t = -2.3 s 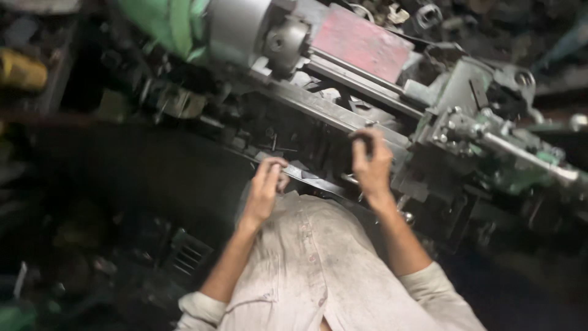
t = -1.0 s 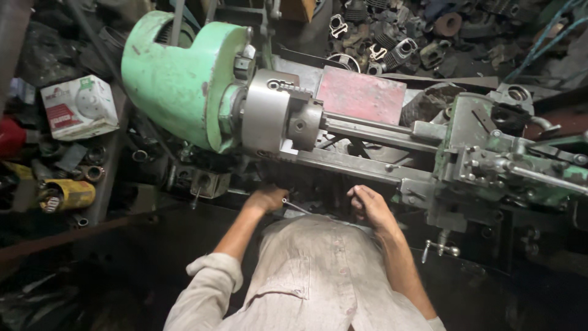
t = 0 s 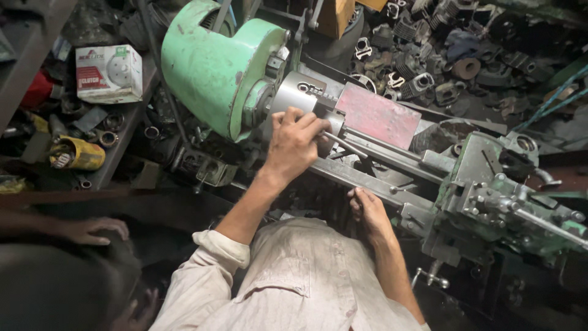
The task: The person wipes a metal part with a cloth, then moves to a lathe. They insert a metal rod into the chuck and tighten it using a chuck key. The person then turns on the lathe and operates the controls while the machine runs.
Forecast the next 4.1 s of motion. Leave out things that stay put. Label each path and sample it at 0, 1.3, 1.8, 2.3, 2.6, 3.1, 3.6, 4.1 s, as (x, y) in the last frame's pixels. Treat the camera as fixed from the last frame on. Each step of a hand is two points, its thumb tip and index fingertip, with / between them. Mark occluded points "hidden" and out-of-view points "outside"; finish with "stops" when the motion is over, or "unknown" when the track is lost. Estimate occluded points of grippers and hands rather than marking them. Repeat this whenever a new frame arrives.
steel chuck key with sliding handle: (336, 140) (313, 169) hidden hidden hidden hidden hidden hidden
left hand: (319, 138)/(327, 128) (312, 275)/(299, 261) (268, 288)/(261, 265) (191, 189)/(170, 152) (192, 174)/(151, 135) (195, 174)/(167, 134) (202, 173)/(202, 162) (208, 170)/(209, 163)
right hand: (354, 182)/(345, 190) (258, 203)/(254, 193) unknown

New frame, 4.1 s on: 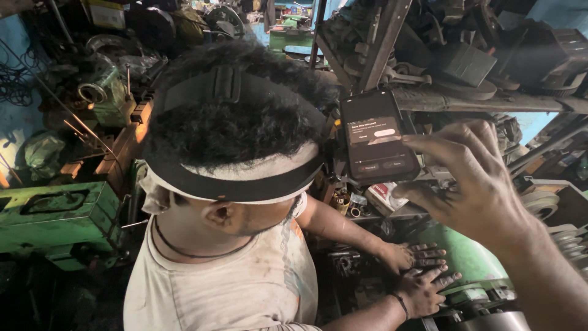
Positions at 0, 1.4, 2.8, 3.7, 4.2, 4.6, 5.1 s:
left hand: (464, 302)/(456, 298) (457, 295)/(474, 268) (458, 298)/(471, 271) (460, 304)/(454, 297) (455, 294)/(477, 278) (453, 306)/(451, 300) (459, 323)/(476, 298)
right hand: (399, 193)/(412, 138) (442, 176)/(409, 126) (431, 183)/(395, 155) (424, 205)/(448, 178) (403, 205)/(416, 161) (495, 218)/(536, 204) outside

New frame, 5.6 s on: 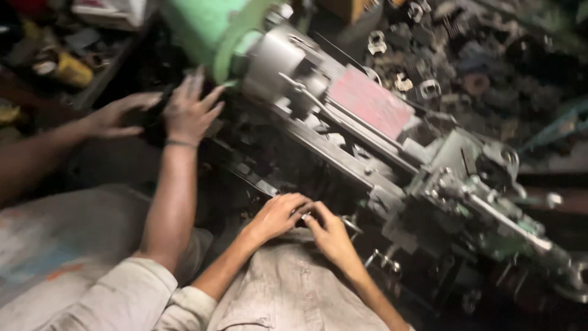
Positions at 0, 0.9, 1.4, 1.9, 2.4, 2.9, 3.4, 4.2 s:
steel chuck key with sliding handle: (301, 89) (295, 112) (296, 112) (301, 116) (314, 117) (292, 117) (297, 103) (276, 115)
short metal rod: (305, 217) (351, 167) (338, 119) (336, 114) (335, 109) (333, 113) (336, 102) (339, 99)
left hand: (305, 208)/(308, 202) (293, 106)/(295, 90) (283, 100)/(271, 87) (292, 110)/(301, 94) (307, 113)/(314, 101) (308, 122)/(307, 94) (298, 126)/(313, 86) (291, 140)/(285, 106)
right hand: (308, 217)/(304, 211) (349, 173)/(350, 168) (333, 118)/(336, 113) (329, 116)/(332, 111) (328, 114)/(331, 106) (330, 116)/(338, 104) (340, 104)/(345, 95) (283, 113)/(291, 110)

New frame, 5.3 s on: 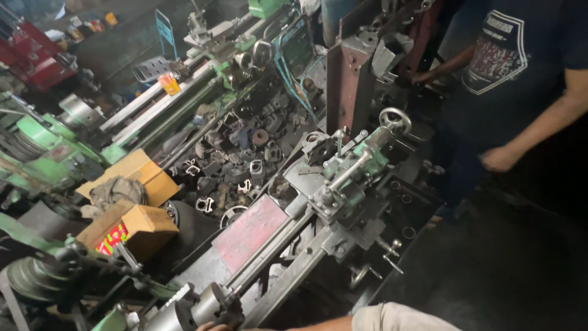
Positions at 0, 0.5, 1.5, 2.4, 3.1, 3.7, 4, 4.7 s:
steel chuck key with sliding handle: hidden outside outside (297, 277) (262, 254) (244, 269) (249, 255) (260, 241)
round steel lathe chuck: (191, 314) (191, 314) (191, 314) (198, 330) stops
left hand: (232, 312)/(232, 308) outside outside (164, 314)/(139, 319) outside outside outside outside
right hand: outside outside outside (296, 287)/(293, 277) (265, 261)/(264, 258) (244, 276)/(240, 270) (252, 265)/(250, 258) (266, 250)/(265, 246)

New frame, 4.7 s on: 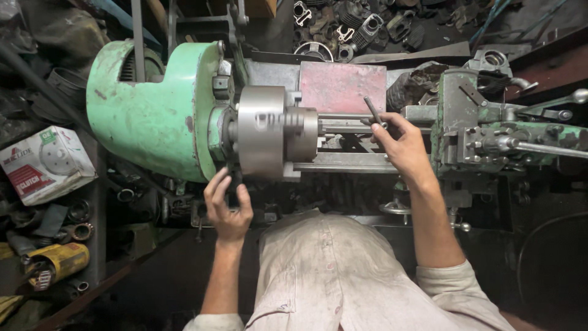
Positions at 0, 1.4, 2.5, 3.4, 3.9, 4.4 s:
steel chuck key with sliding handle: (375, 114) (347, 130) (365, 121) (342, 130) (361, 121) (360, 124)
left hand: (240, 185)/(226, 176) (229, 199)/(203, 190) (251, 171)/(236, 162) (226, 212)/(186, 197) (227, 206)/(199, 192) (255, 161)/(243, 144)
right hand: (373, 127)/(373, 121) (345, 136)/(345, 126) (360, 134)/(361, 127) (344, 140)/(344, 130) (357, 133)/(356, 125) (357, 137)/(357, 128)

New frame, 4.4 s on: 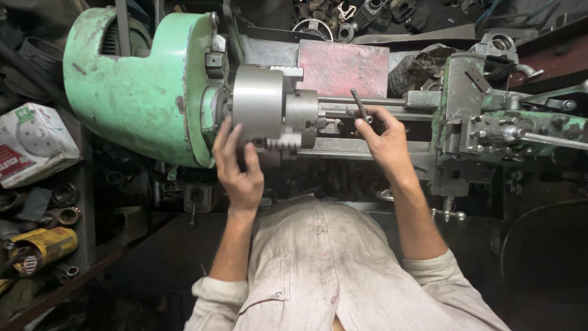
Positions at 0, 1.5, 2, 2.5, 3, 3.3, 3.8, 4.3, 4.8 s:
steel chuck key with sliding handle: (361, 109) (339, 113) (349, 115) (300, 163) (303, 166) (299, 169) (298, 170) (295, 169) (323, 179)
left hand: (249, 145)/(237, 127) (236, 177)/(226, 173) (220, 185)/(182, 183) (245, 187)/(238, 180) (293, 174)/(298, 166) (277, 172)/(294, 166) (279, 174)/(292, 168) (282, 166)/(277, 165) (220, 198)/(185, 180)
right hand: (357, 122)/(357, 112) (343, 124)/(343, 113) (344, 130)/(346, 121) (302, 178)/(295, 165) (322, 178)/(313, 151) (438, 135)/(437, 107) (394, 139)/(419, 103) (320, 152)/(331, 135) (316, 186)/(315, 177)

